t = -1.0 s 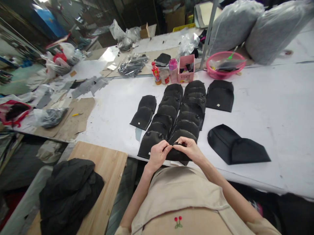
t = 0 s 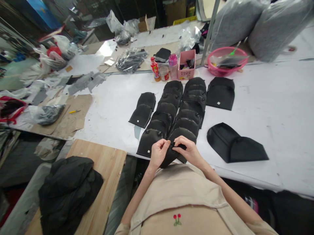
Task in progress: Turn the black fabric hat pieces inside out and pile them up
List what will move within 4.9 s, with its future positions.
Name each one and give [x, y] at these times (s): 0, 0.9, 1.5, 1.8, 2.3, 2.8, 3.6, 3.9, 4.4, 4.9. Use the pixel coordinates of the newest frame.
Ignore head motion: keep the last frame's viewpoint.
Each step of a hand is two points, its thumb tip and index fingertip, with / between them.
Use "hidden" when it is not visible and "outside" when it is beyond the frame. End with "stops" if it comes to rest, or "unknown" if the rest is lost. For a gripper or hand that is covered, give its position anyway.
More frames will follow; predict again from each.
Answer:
black fabric hat piece: [173, 155] [173, 159] [174, 160] [173, 161] [172, 163] [169, 161] [161, 165] [162, 165] stops
left hand: [170, 142]/[168, 149] [172, 148]/[170, 149] [173, 151]/[171, 151] [172, 151]/[170, 151] [171, 152]/[169, 153] [166, 154]/[165, 155] [161, 155]/[162, 157] [163, 159]/[162, 157] [163, 157]/[162, 156] [163, 157]/[161, 155]
right hand: [174, 148]/[176, 149] [175, 151]/[175, 150] [176, 150]/[174, 146] [174, 149]/[173, 146] [173, 152]/[171, 147] [170, 149]/[169, 148] [166, 156]/[165, 156] [165, 155]/[166, 156] [164, 153]/[167, 155] [163, 153]/[168, 155]

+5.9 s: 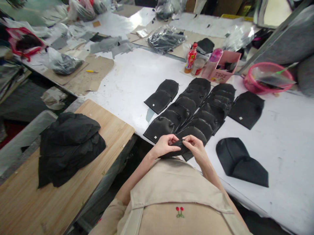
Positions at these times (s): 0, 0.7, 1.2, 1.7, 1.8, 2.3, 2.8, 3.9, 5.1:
black fabric hat piece: [177, 150] [172, 152] [167, 153] [173, 156] [173, 156] [167, 158] [171, 183] [186, 225] [159, 187]
left hand: [182, 150]/[179, 144] [171, 143]/[169, 146] [165, 142]/[161, 147] [157, 144]/[156, 150] [155, 145]/[154, 152] [152, 155]/[152, 162] [160, 182]/[163, 183] [180, 220]/[180, 214] [142, 182]/[145, 188]
right hand: [183, 141]/[186, 144] [177, 144]/[181, 148] [170, 141]/[175, 147] [181, 144]/[184, 146] [183, 143]/[185, 145] [177, 149]/[179, 150] [171, 175]/[172, 176] [180, 217]/[181, 213] [153, 175]/[159, 172]

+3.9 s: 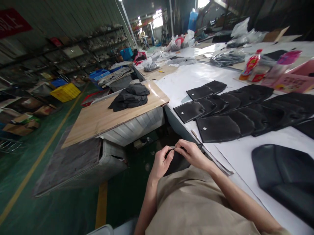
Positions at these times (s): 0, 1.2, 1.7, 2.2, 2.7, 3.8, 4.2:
black fabric hat piece: [177, 162] [166, 124] [171, 149] [175, 169] [175, 165] [172, 149] [173, 150]
left hand: [174, 151]/[176, 153] [157, 127]/[156, 132] [157, 140]/[157, 146] [153, 153]/[154, 151] [149, 157]/[153, 156] [167, 145]/[165, 148] [165, 142]/[165, 149]
right hand: [176, 148]/[177, 152] [168, 124]/[173, 129] [173, 140]/[179, 142] [188, 142]/[188, 147] [191, 141]/[189, 146] [181, 134]/[187, 142] [182, 134]/[184, 141]

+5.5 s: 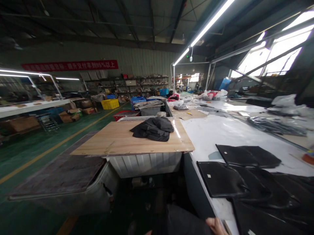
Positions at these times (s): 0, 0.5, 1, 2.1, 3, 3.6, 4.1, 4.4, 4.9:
black fabric hat piece: hidden outside [130, 131] stops
black fabric hat piece: [275, 222] [275, 222] outside outside outside outside outside outside outside

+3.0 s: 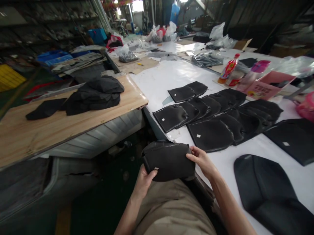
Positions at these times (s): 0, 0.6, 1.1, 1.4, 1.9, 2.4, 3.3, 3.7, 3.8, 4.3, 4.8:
black fabric hat piece: [168, 161] [167, 170] [156, 173] [158, 179] [154, 177] [152, 176] [152, 178] [152, 179] [152, 179] [155, 178] [158, 181]
left hand: [157, 170]/[157, 161] [154, 175]/[151, 159] [148, 176]/[149, 177] [135, 168]/[138, 164] [132, 166]/[135, 164] [132, 168]/[135, 165] [130, 168]/[132, 175] [128, 169]/[131, 172] [128, 170]/[131, 173] [131, 171]/[134, 170] [155, 166]/[156, 169]
right hand: [185, 154]/[186, 154] [174, 170]/[180, 170] [169, 163]/[173, 163] [163, 164]/[167, 163] [169, 157]/[167, 151] [163, 159]/[166, 160] [163, 157]/[168, 160] [164, 157]/[168, 160] [164, 157]/[168, 160] [164, 158]/[169, 161] [159, 166]/[162, 163]

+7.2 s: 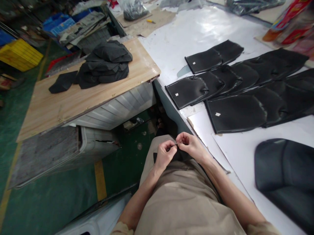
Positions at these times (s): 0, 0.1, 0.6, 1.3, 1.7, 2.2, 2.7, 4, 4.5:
black fabric hat piece: [179, 154] [179, 154] [179, 154] [176, 152] [176, 152] [176, 152] [172, 149] [168, 148] [167, 151]
left hand: [176, 146]/[176, 151] [176, 146]/[176, 151] [176, 146]/[175, 151] [174, 144]/[175, 149] [175, 146]/[176, 147] [176, 148]/[176, 150] [168, 144]/[166, 152] [161, 145]/[158, 150] [153, 141]/[147, 150]
right hand: [179, 145]/[178, 142] [179, 145]/[178, 142] [178, 145]/[179, 143] [179, 148]/[180, 149] [179, 145]/[180, 147] [178, 146]/[179, 148] [178, 147]/[180, 144] [177, 143]/[180, 146] [180, 142]/[183, 145]

